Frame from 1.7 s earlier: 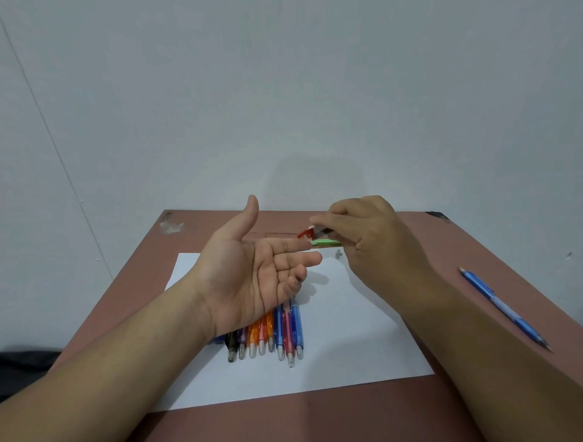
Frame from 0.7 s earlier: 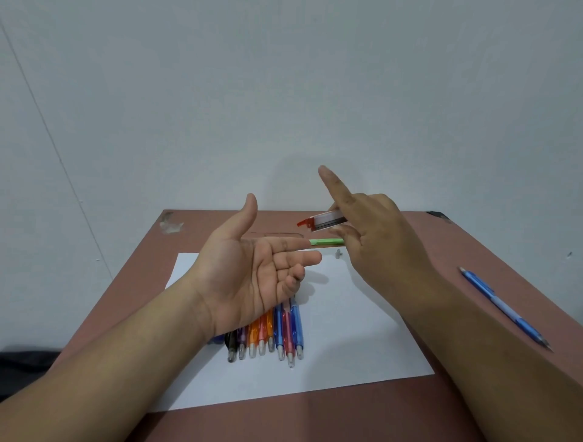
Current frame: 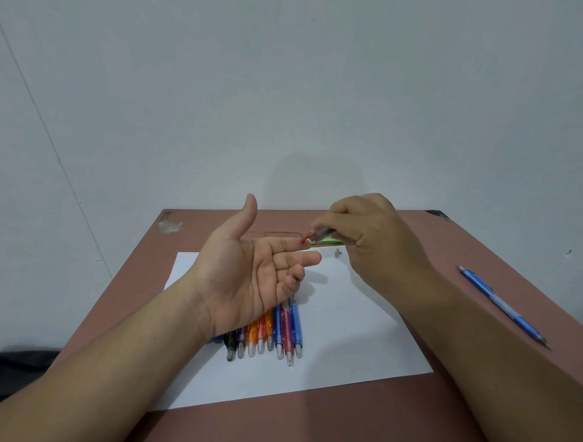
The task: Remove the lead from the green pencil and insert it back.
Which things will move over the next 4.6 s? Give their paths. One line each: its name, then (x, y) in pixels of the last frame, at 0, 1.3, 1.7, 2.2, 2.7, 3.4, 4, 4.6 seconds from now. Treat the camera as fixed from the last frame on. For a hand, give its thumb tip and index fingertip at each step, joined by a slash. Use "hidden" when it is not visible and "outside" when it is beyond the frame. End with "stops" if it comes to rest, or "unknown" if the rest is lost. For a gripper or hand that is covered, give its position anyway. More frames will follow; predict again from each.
red pencil lead case: (323, 232) (320, 219) (317, 220) (318, 217) (333, 213) (342, 215) (325, 237) (323, 240)
thin pencil lead: hidden hidden hidden (304, 226) (295, 220) (276, 203) stops
left hand: (256, 194)/(313, 247) (295, 230)/(297, 232) (292, 224)/(296, 235) (288, 220)/(291, 235) (271, 213)/(274, 223) (244, 205)/(251, 212) stops
right hand: (344, 230)/(311, 208) (342, 229)/(317, 188) (337, 232)/(315, 188) (337, 228)/(318, 185) (342, 222)/(326, 189) (336, 214)/(332, 199) (326, 231)/(318, 189) (323, 235)/(317, 192)

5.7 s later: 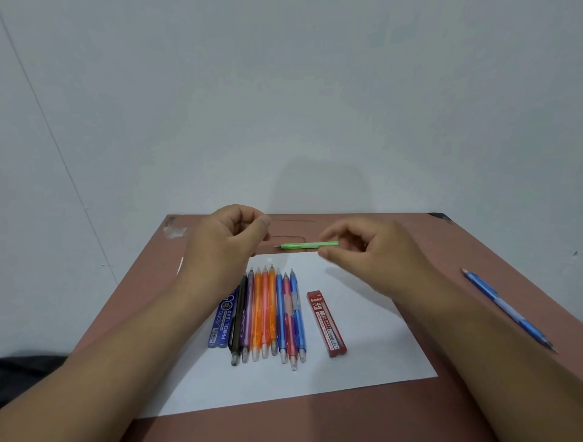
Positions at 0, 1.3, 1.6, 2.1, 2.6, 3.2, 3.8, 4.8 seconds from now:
green mechanical pencil: (311, 245) (311, 245) (311, 245) (325, 235) (277, 228) (269, 227) (277, 239) (283, 242)
thin pencil lead: (291, 221) (331, 227) (341, 222) (347, 220) (341, 214) (317, 226) (331, 210) (319, 226)
left hand: (263, 214)/(266, 225) (281, 235)/(280, 219) (304, 245)/(304, 223) (305, 237)/(307, 239) (276, 237)/(273, 229) (278, 232)/(275, 224) (289, 245)/(287, 233) (292, 248)/(290, 238)
right hand: (321, 249)/(322, 242) (341, 228)/(332, 222) (348, 224)/(344, 219) (351, 223)/(348, 217) (348, 221)/(344, 215) (323, 233)/(319, 230) (330, 224)/(325, 219) (319, 235)/(311, 223)

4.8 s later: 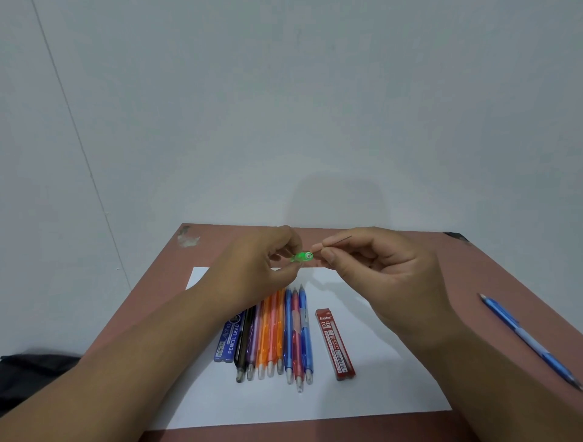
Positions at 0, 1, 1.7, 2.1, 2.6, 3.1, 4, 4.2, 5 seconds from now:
left hand: (303, 264)/(301, 253) (301, 264)/(302, 253) (303, 263)/(302, 252) (303, 264)/(303, 253) (309, 265)/(307, 256) (303, 264)/(302, 255) (306, 263)/(308, 251) (306, 262)/(309, 251) (299, 256)/(302, 239)
right hand: (331, 253)/(324, 242) (328, 253)/(324, 242) (327, 252)/(324, 241) (329, 253)/(324, 243) (326, 256)/(321, 244) (330, 251)/(326, 230) (340, 235)/(338, 231) (341, 236)/(339, 233) (363, 264)/(352, 262)

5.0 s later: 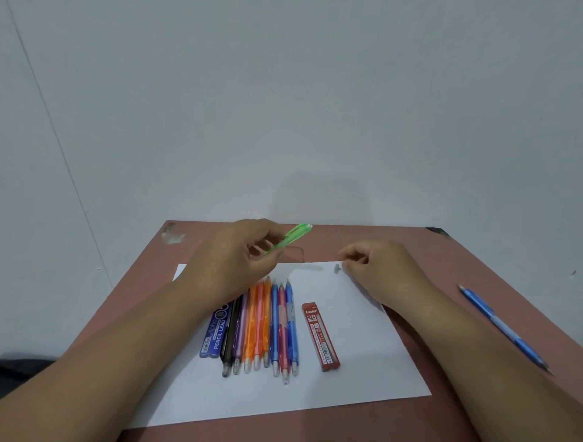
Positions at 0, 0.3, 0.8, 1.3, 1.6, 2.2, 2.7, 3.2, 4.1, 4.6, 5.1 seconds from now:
green mechanical pencil: (281, 243) (281, 244) (288, 238) (294, 238) (290, 238) (288, 238) (289, 241) (290, 241) (290, 242) (291, 240) (297, 239)
small clear pencil cap: (336, 269) (336, 269) (336, 269) (336, 269) (336, 269) (336, 269) (336, 269) (336, 269) (330, 233) (330, 229) (336, 224)
tiny white pencil eraser: (340, 266) (338, 265) (336, 248) (334, 222) (328, 225) (329, 232) (327, 242) (329, 235) (324, 234) hidden hidden
left hand: (284, 251)/(287, 234) (286, 251)/(287, 238) (290, 252)/(286, 241) (277, 243)/(297, 224) (278, 242)/(292, 226) (273, 242)/(289, 228) (272, 244)/(286, 231) (273, 244)/(287, 231) (272, 244)/(287, 230) (273, 244)/(289, 229) (281, 247)/(295, 231)
right hand: (349, 258)/(337, 257) (347, 262)/(334, 268) (354, 256)/(345, 265) (337, 232)/(338, 218) (338, 229)/(341, 208) (340, 235)/(337, 213) (336, 242)/(328, 219) (347, 239)/(338, 221) (337, 231)/(331, 225) (340, 232)/(332, 224) (342, 226)/(333, 219)

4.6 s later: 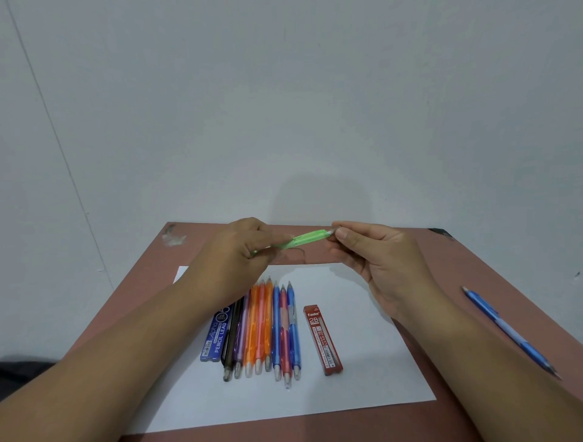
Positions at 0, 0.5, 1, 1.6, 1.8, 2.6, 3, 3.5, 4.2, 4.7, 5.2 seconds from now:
green mechanical pencil: (292, 242) (299, 241) (353, 242) (386, 242) (386, 243) (392, 240) stops
small clear pencil cap: (332, 231) (338, 226) hidden hidden hidden hidden (444, 218) (445, 219) (444, 218) (445, 219) hidden
left hand: (274, 247)/(290, 231) (283, 250)/(297, 233) (304, 226)/(325, 250) (308, 222)/(350, 268) (309, 223)/(351, 270) (307, 223)/(351, 269) (308, 224)/(350, 268) (308, 224)/(350, 269) (308, 226)/(351, 269) (320, 239)/(350, 267) (339, 272)/(353, 266)
right hand: (342, 234)/(334, 226) (344, 228)/(336, 221) (380, 201)/(365, 208) (428, 211)/(419, 228) (427, 215)/(421, 231) (433, 214)/(427, 231) (436, 212)/(427, 231) (437, 214)/(429, 234) (435, 213)/(429, 233) stops

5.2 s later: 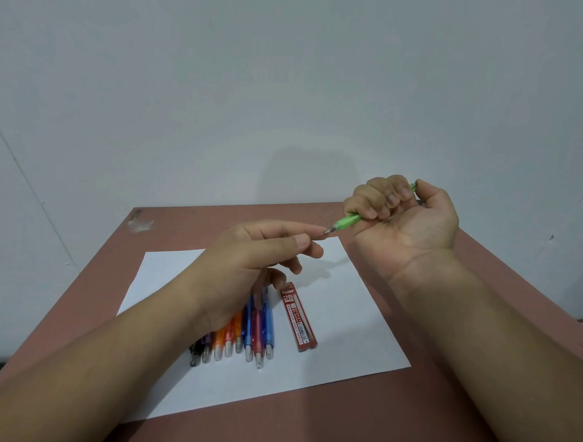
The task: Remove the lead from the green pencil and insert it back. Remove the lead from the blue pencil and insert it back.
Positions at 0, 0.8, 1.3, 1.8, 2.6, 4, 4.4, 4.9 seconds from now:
green mechanical pencil: (368, 210) (364, 212) (361, 210) (337, 201) (417, 251) (467, 272) (492, 287) (492, 287)
small clear pencil cap: hidden hidden hidden (369, 159) (479, 296) hidden (563, 338) hidden
left hand: (308, 245)/(323, 238) (312, 240)/(321, 240) (311, 236)/(317, 239) (301, 239)/(305, 245) (422, 280)/(414, 247) (399, 285)/(383, 262) (252, 265)/(254, 246) (231, 260)/(240, 247)
right hand: (407, 183)/(405, 199) (401, 183)/(399, 201) (402, 178)/(395, 199) (343, 180)/(323, 176) (423, 233)/(418, 237) (454, 265)/(444, 265) (321, 272)/(312, 255) (271, 277)/(259, 268)

